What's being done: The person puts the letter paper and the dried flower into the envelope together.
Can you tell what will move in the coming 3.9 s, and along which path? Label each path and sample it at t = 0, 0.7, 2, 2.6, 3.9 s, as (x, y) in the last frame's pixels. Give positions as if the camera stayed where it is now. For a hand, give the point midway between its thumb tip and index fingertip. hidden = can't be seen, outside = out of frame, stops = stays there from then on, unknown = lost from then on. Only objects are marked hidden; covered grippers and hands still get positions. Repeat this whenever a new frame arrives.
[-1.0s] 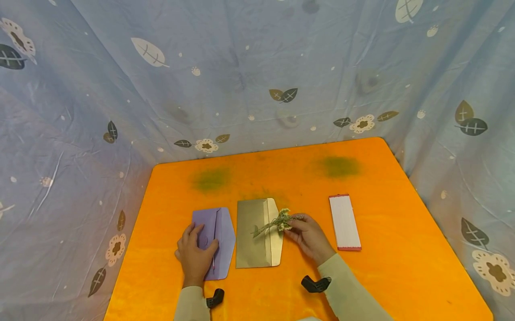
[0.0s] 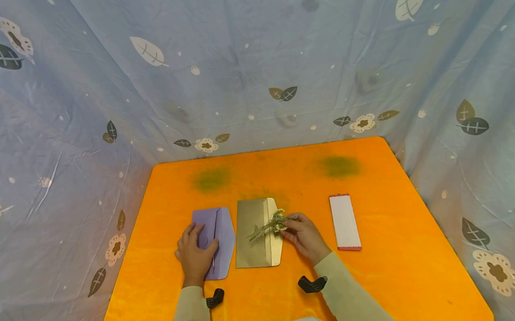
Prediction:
dried flower sprig with yellow blooms: (270, 226) (263, 228) (251, 229) (245, 232) (235, 237)
right hand: (287, 221) (278, 224) (265, 226) (256, 230) (245, 237)

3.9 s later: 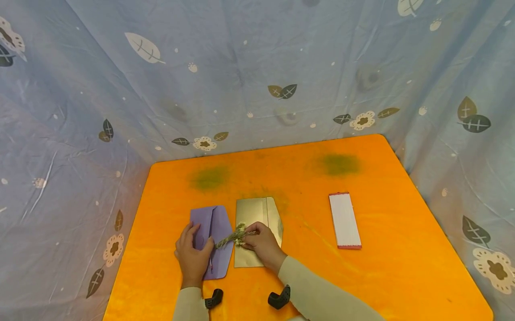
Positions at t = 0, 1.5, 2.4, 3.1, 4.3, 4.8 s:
dried flower sprig with yellow blooms: (234, 236) (226, 243) (224, 242) (224, 241) (217, 233) (216, 232)
right hand: (244, 237) (234, 245) (232, 241) (236, 238) (225, 235) (222, 239)

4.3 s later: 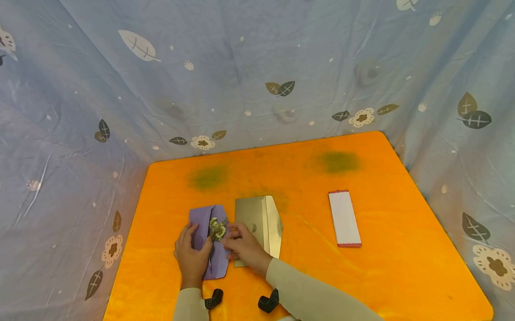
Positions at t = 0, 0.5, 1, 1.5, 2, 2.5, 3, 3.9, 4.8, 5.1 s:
right hand: (224, 234) (221, 239) (217, 241) (215, 239) (213, 238) (211, 237) (209, 236) (205, 240) (218, 246) (225, 246)

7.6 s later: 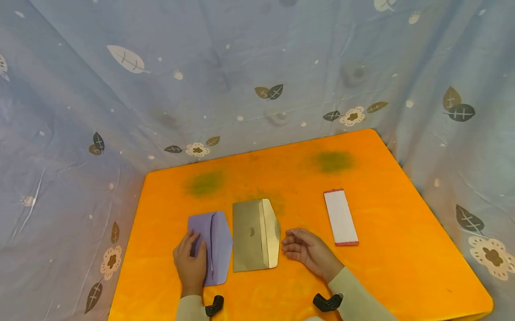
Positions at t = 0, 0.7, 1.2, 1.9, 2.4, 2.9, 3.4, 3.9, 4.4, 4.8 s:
left hand: (201, 239) (230, 233) (267, 229) (259, 224) (261, 222) (257, 225) (258, 227) (261, 229) (261, 229) (263, 233)
right hand: (292, 233) (293, 235) (293, 234) (293, 235) (315, 220) (354, 209) (360, 213) (356, 215) (349, 217) (350, 220)

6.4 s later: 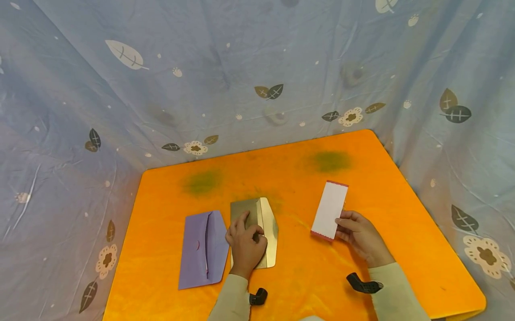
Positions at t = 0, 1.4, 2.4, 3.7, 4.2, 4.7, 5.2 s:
folded white letter paper with red edges: (329, 210) (302, 221) (286, 228) (277, 234) (272, 234) (270, 234) (268, 230)
left hand: (263, 237) (258, 226) stops
right hand: (341, 219) (313, 228) (296, 234) (287, 238) (281, 237) (279, 237) (279, 232)

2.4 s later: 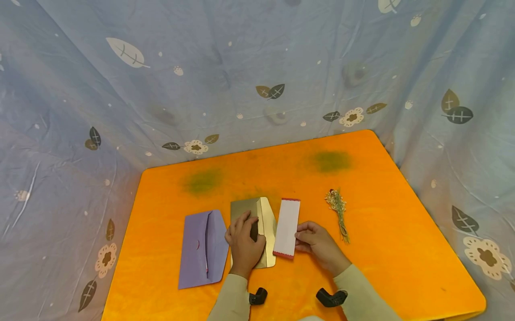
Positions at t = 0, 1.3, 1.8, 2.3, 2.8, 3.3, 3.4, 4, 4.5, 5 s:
folded white letter paper with red edges: (286, 228) (278, 234) (273, 234) (271, 234) (269, 230) (265, 230) (266, 230) (262, 231) stops
right hand: (297, 234) (287, 238) (282, 237) (280, 237) (279, 232) (274, 233) (274, 233) (269, 236) (267, 239) (266, 239)

